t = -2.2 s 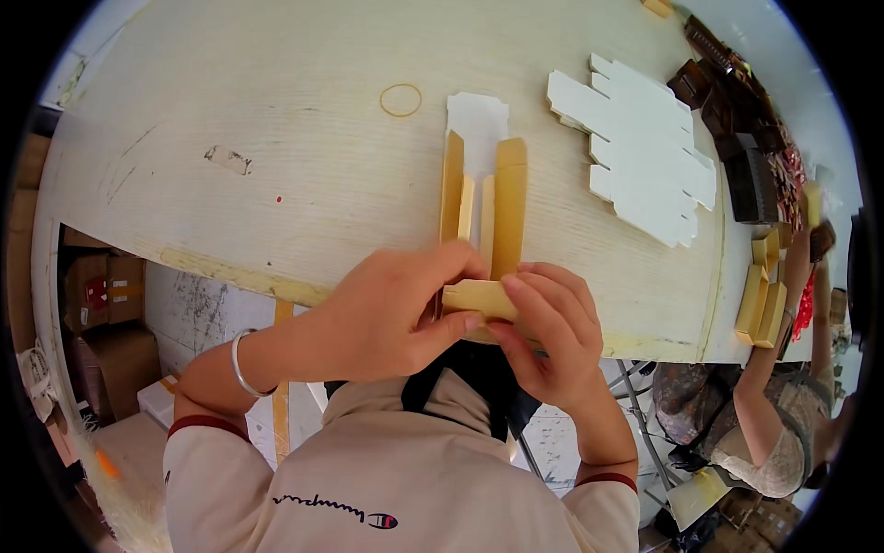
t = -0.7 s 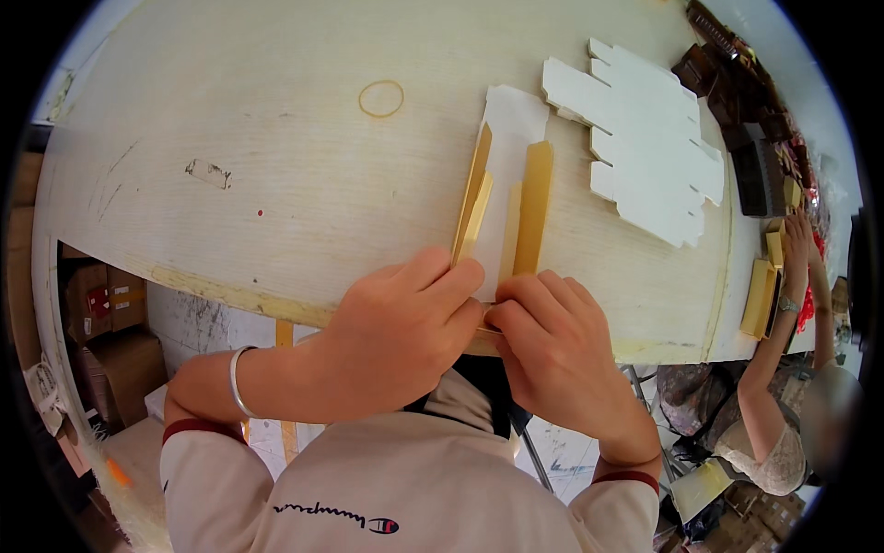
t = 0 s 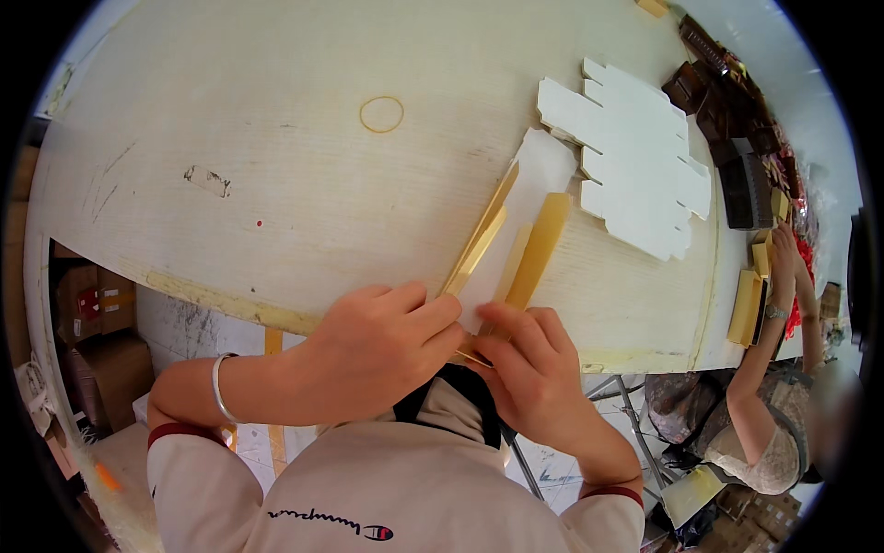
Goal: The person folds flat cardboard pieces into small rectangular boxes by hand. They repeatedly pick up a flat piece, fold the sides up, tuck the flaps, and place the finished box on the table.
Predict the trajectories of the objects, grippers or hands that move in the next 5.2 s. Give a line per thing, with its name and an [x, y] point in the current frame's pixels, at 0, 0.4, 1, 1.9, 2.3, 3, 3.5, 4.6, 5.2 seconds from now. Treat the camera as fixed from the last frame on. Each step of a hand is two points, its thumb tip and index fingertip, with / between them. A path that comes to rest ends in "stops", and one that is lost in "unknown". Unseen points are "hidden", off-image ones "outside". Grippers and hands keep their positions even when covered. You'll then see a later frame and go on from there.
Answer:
gold cardboard box: [503, 256] [435, 340] [439, 334] [409, 296] [416, 309] [403, 315] [443, 251] [521, 329] hidden
left hand: [424, 355]/[432, 337] [364, 392]/[343, 356] [382, 406]/[394, 390] [383, 373]/[387, 378] [390, 404]/[394, 400] [393, 409]/[399, 373] [403, 345]/[414, 321] [424, 347]/[520, 226] unknown
right hand: [472, 363]/[483, 343] [500, 377]/[506, 345] [473, 435]/[435, 408] [423, 423]/[437, 394] [452, 419]/[446, 419] [427, 409]/[416, 383] [432, 354]/[441, 329] [527, 448]/[565, 399] unknown

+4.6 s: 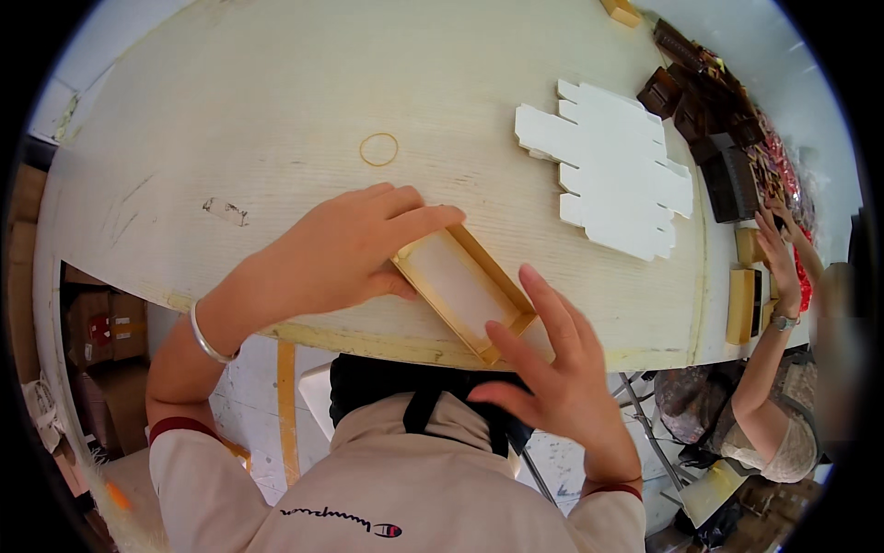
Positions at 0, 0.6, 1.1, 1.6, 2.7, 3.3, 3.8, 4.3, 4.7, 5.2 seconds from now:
gold cardboard box: [466, 288] [747, 93] [607, 36] stops
gold cardboard box with white inside: [610, 166] [610, 166] [630, 158] [652, 141] [427, 257] [432, 284] [446, 301] [414, 294] [407, 284] [409, 301]
left hand: [403, 305]/[456, 220] [564, 260]/[551, 49] [649, 352]/[665, 278] [720, 445]/[752, 392] [345, 348]/[351, 335] [350, 326]/[354, 319] [368, 366]/[384, 341] [343, 357]/[349, 350] [317, 384]/[314, 366] [328, 384]/[325, 358]
right hand: [482, 376]/[498, 330] [738, 193]/[771, 131] [726, 252]/[738, 188] [805, 263]/[805, 234] [415, 349]/[409, 326] [405, 341]/[398, 326] [411, 407]/[396, 353] [399, 433]/[384, 423] [381, 384]/[376, 377] [366, 382]/[368, 359]

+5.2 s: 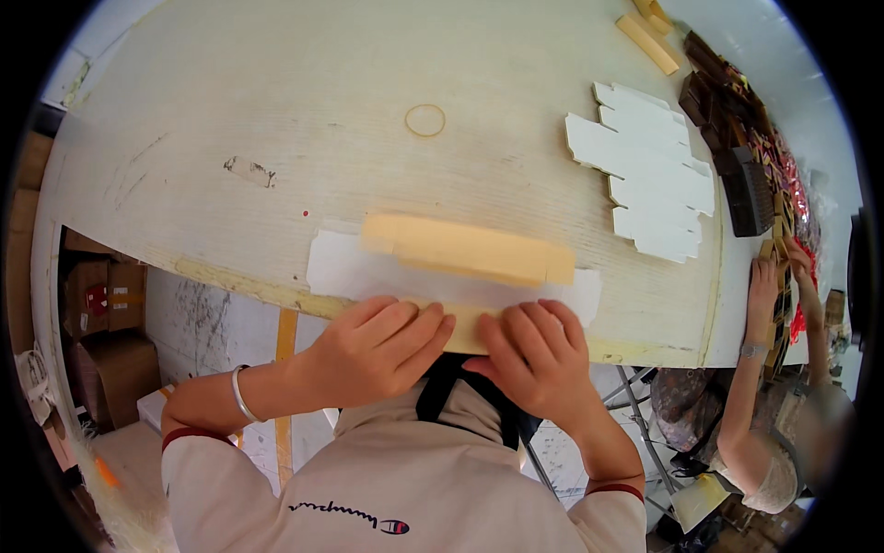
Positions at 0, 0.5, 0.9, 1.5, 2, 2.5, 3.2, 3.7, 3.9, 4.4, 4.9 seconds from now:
gold cardboard box with white inside: [456, 279] [460, 297] [463, 301] [510, 274] [508, 238] [514, 243] [488, 242] [461, 204] [466, 194] [450, 182] [461, 180]
left hand: [435, 350]/[443, 317] [441, 332]/[438, 298] [413, 290]/[446, 274] [441, 365]/[483, 322] [492, 324]/[496, 302] [497, 322]/[503, 316] [471, 336]/[463, 324] [461, 272]/[466, 236] [452, 256]/[466, 225] [437, 257]/[449, 237] [412, 253]/[433, 238]
right hand: [482, 347]/[494, 319] [492, 333]/[495, 323] [507, 341]/[495, 319] [517, 377]/[538, 355] [507, 334]/[524, 312] [507, 346]/[534, 323] [503, 327]/[509, 293] [488, 290]/[494, 255] [490, 277]/[504, 231] [474, 259]/[480, 235] [468, 260]/[461, 240]

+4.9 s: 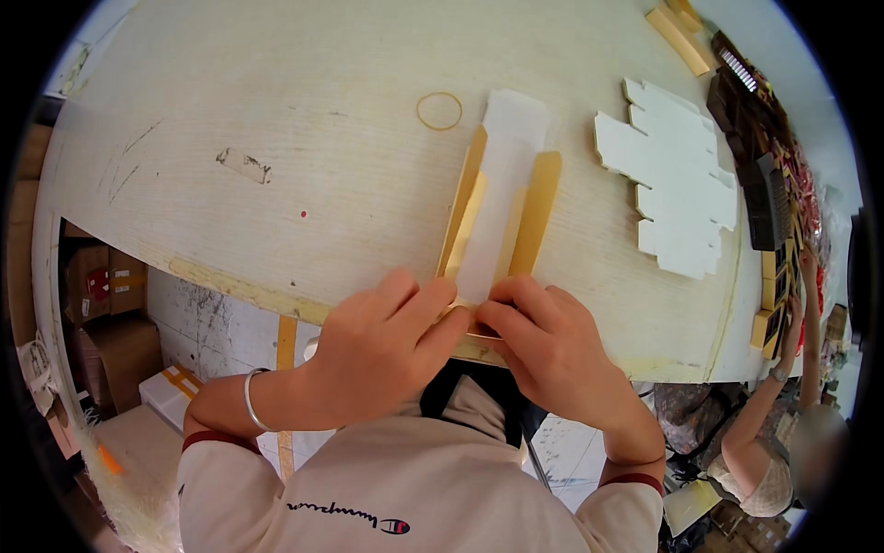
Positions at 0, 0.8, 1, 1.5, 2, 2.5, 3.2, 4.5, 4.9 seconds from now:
gold cardboard box with white inside: [495, 228] [542, 249] [563, 284] [507, 322] [487, 266] [486, 236] [503, 257] [467, 277] [465, 248]
left hand: [424, 326]/[453, 313] [451, 338]/[467, 324] [429, 344]/[467, 321] [452, 384]/[492, 375] [396, 387]/[427, 383] [421, 342]/[424, 333] [487, 366]/[502, 365] [412, 394]/[424, 364] [415, 356]/[433, 338]
right hand: [496, 339]/[491, 317] [515, 363]/[512, 327] [597, 341]/[608, 313] [613, 392]/[593, 370] [510, 416]/[509, 388] [509, 369]/[530, 337] [528, 370]/[546, 371] [477, 407]/[485, 367] [468, 371]/[484, 317]

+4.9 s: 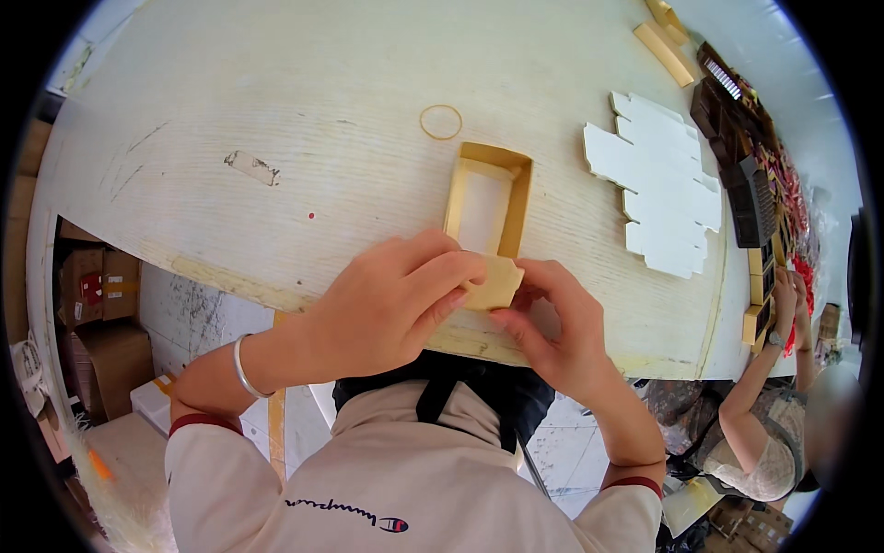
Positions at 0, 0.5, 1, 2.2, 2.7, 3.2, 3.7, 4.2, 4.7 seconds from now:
gold cardboard box with white inside: [486, 221] [488, 202] [487, 218] [535, 249] [510, 251] [715, 241] [713, 30] [713, 30] hidden
gold and white cardboard box blank: [659, 180] [659, 180] [659, 180] [659, 180] [659, 180] [659, 180] [659, 180] [680, 178] [788, 155]
stack of flat white cardboard blanks: [659, 182] [659, 182] [659, 182] [659, 182] [659, 182] [659, 182] [659, 182] [679, 190] [672, 137]
left hand: [454, 298]/[471, 277] [461, 284]/[473, 266] [474, 298]/[486, 272] [487, 174]/[496, 174] [458, 181]/[471, 181] [656, 141]/[682, 80] unknown
right hand: [494, 312]/[508, 262] [511, 292]/[501, 258] [517, 306]/[516, 292] [567, 330]/[579, 313] [564, 312]/[568, 301] [729, 352]/[752, 325] unknown

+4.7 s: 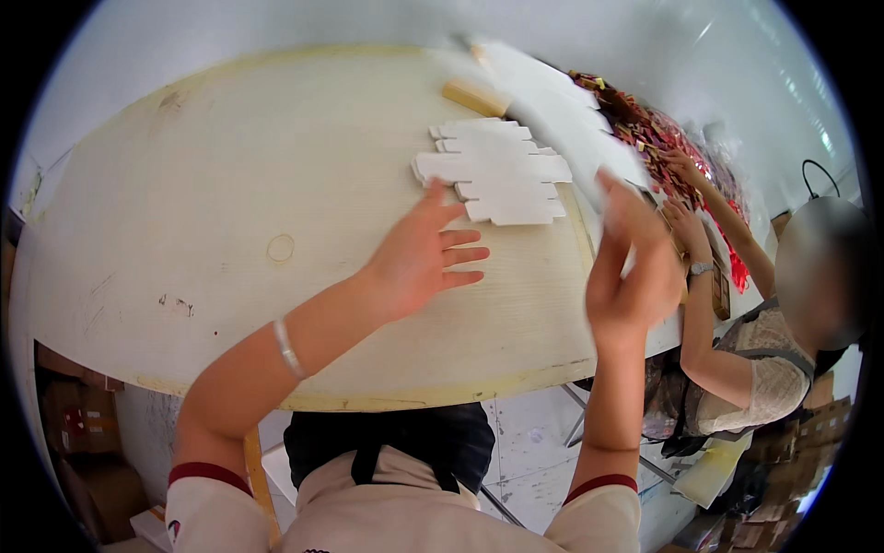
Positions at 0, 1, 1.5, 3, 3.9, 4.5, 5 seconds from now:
gold and white cardboard box blank: [559, 118] [381, 340] [384, 360] [372, 341] [376, 357] [373, 350] [384, 342]
left hand: [426, 190]/[458, 217] [301, 373]/[298, 363] [321, 375]/[319, 362] [295, 370]/[296, 356] [291, 336]/[297, 314] [277, 360]/[282, 357] [287, 384]/[291, 368]
right hand: [597, 216]/[599, 196] [343, 373]/[344, 363] [353, 375]/[344, 362] [323, 359]/[316, 351] [333, 366]/[322, 360] [302, 367]/[300, 365] [316, 385]/[319, 379]

